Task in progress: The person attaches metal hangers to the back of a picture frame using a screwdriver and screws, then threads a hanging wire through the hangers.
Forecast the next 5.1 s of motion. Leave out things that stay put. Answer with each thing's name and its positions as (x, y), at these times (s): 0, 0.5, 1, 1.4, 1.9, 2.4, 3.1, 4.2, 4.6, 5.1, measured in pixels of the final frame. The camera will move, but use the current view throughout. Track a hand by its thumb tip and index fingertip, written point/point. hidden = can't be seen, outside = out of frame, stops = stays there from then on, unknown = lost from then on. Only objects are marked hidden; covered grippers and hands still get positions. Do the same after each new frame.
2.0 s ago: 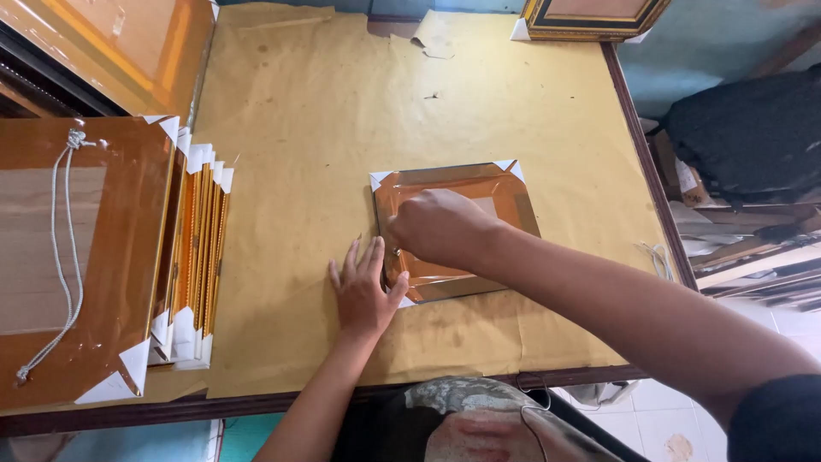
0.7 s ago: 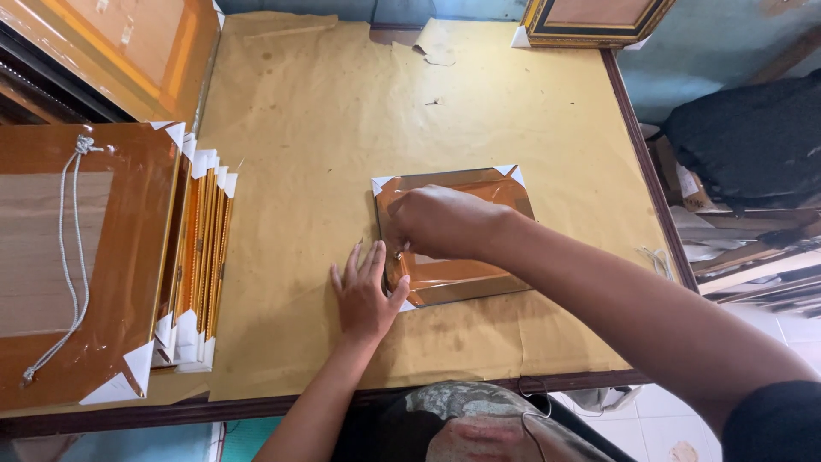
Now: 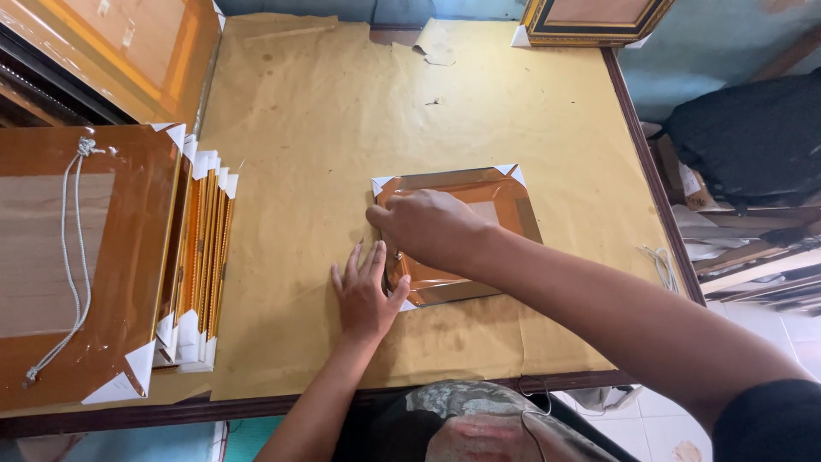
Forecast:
screwdriver with clear and red handle: hidden (409, 230) (408, 235) (408, 238) (412, 236) (417, 234) (406, 244) (412, 244) (424, 240) (490, 237)
left hand: (405, 281)/(382, 245) (408, 282)/(393, 258) (406, 281)/(397, 262) (407, 282)/(394, 258) (406, 282)/(393, 258) (406, 281)/(393, 258) (407, 282)/(392, 259) (407, 280)/(393, 259) (407, 280)/(395, 254) (400, 260)/(396, 255)
right hand: (411, 233)/(393, 227) (418, 222)/(382, 222) (414, 240)/(403, 219) (423, 233)/(404, 246) (409, 240)/(394, 203) (438, 245)/(391, 204) (408, 253)/(401, 254) (434, 235)/(400, 246) (440, 234)/(423, 223) (509, 250)/(517, 247)

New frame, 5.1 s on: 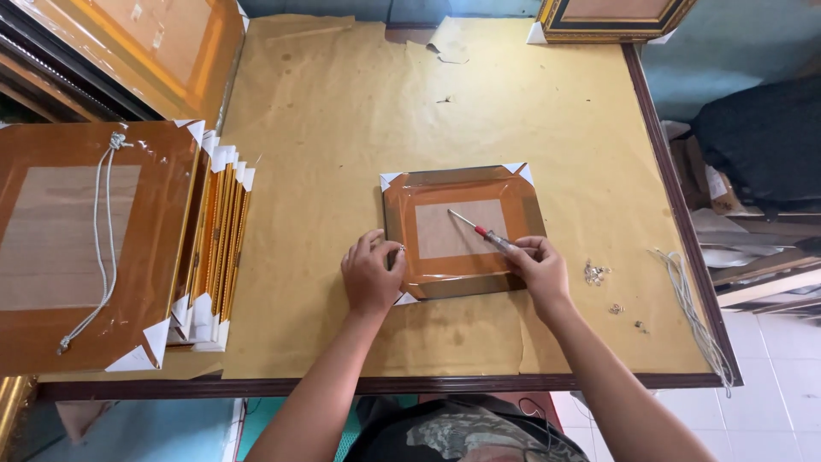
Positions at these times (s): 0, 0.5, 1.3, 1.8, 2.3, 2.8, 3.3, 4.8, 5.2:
screwdriver with clear and red handle: (488, 235) (491, 236) (489, 234) (471, 238) stops
small metal hanger plate: (402, 249) (409, 252) (421, 257) (444, 253) (471, 248) (492, 252) (524, 268) (677, 300) (678, 315)
tiny metal screw: hidden hidden (421, 257) (444, 253) (471, 248) (492, 251) (524, 266) hidden hidden
left hand: (401, 255)/(398, 250) (397, 254)/(395, 252) (403, 262)/(397, 266) (417, 260)/(421, 254) (470, 256)/(469, 250) (493, 262)/(497, 253) (519, 273)/(526, 265) (673, 304)/(671, 305) (675, 316)/(667, 318)
right hand: (506, 248)/(516, 246) (511, 248)/(516, 248) (511, 248)/(512, 249) (482, 262)/(489, 248) (479, 251)/(470, 251) (495, 258)/(491, 255) (531, 271)/(528, 264) (680, 309)/(710, 320) (680, 318)/(706, 324)

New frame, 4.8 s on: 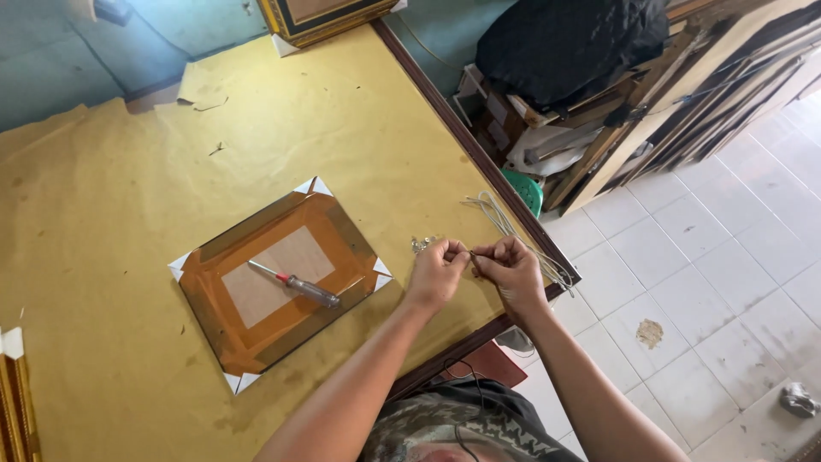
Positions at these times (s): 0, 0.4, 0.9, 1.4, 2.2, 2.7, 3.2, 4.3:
small metal hanger plate: (470, 253) (481, 264) (472, 267) (461, 269) (274, 304) (279, 303) (263, 305) (268, 305)
tiny metal screw: hidden hidden (473, 265) (462, 268) (368, 284) (280, 300) hidden (272, 304)
left hand: (468, 259)/(468, 259) (478, 267)/(476, 270) (466, 271)/(470, 272) (458, 272)/(459, 274) (261, 319)/(258, 313) (263, 318)/(262, 312) (242, 322)/(240, 318) (256, 308)/(266, 305)
right hand: (475, 261)/(500, 258) (481, 267)/(501, 262) (490, 275)/(496, 268) (500, 258)/(503, 253) (277, 306)/(281, 292) (289, 300)/(296, 286) (274, 305)/(278, 301) (283, 305)/(277, 305)

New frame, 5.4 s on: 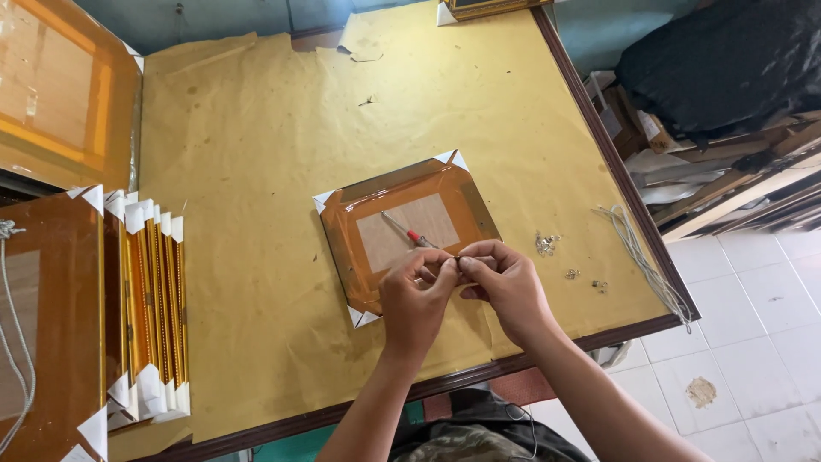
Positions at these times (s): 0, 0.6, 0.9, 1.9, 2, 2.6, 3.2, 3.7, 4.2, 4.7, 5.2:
small metal hanger plate: (457, 259) (478, 254) (468, 254) (529, 276) (532, 277) (516, 262) (444, 263) (446, 243) (612, 230) (652, 257) (589, 238)
tiny metal screw: hidden (480, 254) (502, 252) hidden hidden hidden hidden hidden hidden hidden hidden
left hand: (451, 266)/(453, 260) (466, 256)/(469, 258) (456, 258)/(458, 260) (518, 281)/(519, 281) (522, 282)/(522, 282) (513, 264)/(516, 263) (450, 270)/(445, 256) (424, 260)/(420, 253) (539, 282)/(539, 276) (573, 272)/(574, 269) (560, 280)/(551, 267)
right hand: (462, 262)/(460, 256) (473, 259)/(483, 246) (499, 258)/(509, 247) (599, 273)/(591, 270) (609, 272)/(600, 267) (525, 264)/(523, 260) (452, 264)/(451, 268) (459, 248)/(462, 248) (620, 239)/(620, 240) (662, 264)/(659, 265) (601, 235)/(596, 242)

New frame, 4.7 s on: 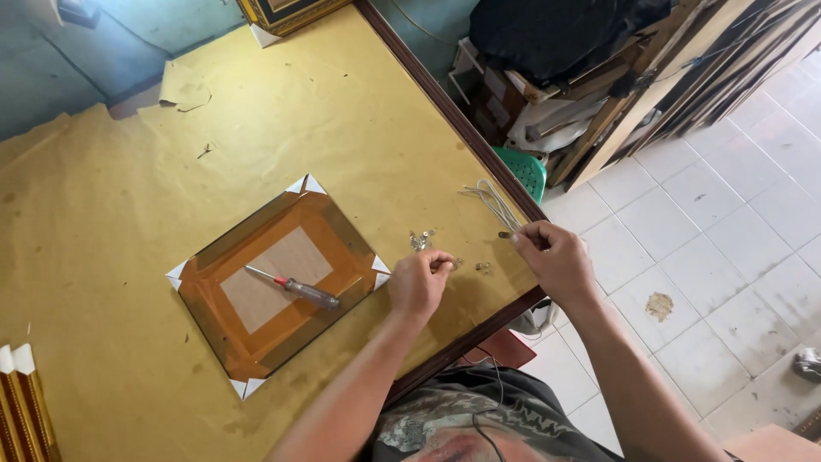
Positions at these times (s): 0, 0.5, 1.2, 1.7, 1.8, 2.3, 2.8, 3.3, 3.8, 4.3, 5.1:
small picture frame with taped back and white corners: (276, 280) (276, 280) (276, 280) (276, 280) (276, 280) (283, 280) (276, 273) (260, 247) (328, 140) (341, 3) outside
screwdriver with clear and red handle: (291, 285) (291, 285) (291, 285) (291, 285) (291, 285) (299, 284) (365, 337) (368, 326) stops
small metal hanger plate: (505, 235) (448, 231) hidden hidden hidden hidden hidden hidden hidden hidden hidden
left hand: (449, 267)/(451, 264) (422, 288)/(416, 275) (383, 310)/(378, 299) (314, 344)/(313, 331) (288, 356)/(290, 345) (272, 383)/(248, 357) (251, 377)/(234, 351) (195, 346)/(197, 319) (240, 198)/(233, 174) (268, 17)/outside outside
right hand: (514, 240)/(515, 240) (456, 226)/(458, 232) (419, 259)/(407, 233) (373, 269)/(374, 260) (336, 300)/(337, 290) (299, 310)/(300, 296) (373, 350)/(358, 335) (342, 263)/(371, 220) (409, 55)/(396, 58) outside outside

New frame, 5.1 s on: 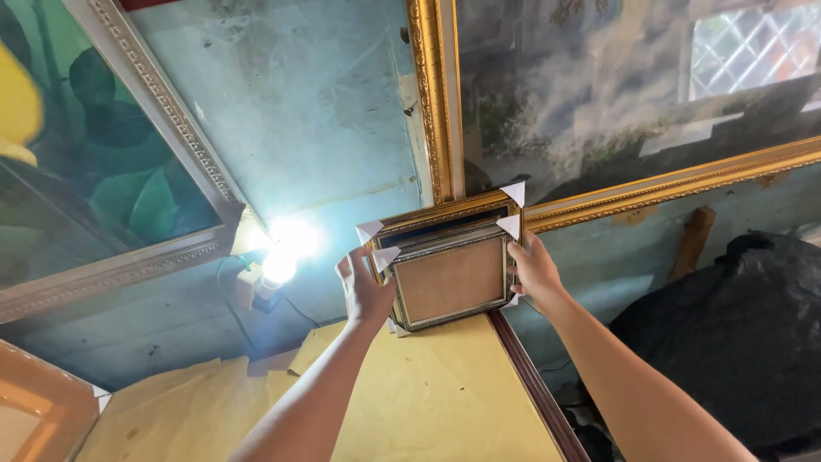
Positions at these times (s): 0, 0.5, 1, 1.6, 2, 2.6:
left hand: (391, 281)/(371, 254) (399, 366)/(372, 325) outside outside outside outside
right hand: (512, 242)/(525, 234) (489, 299)/(499, 290) outside outside outside outside

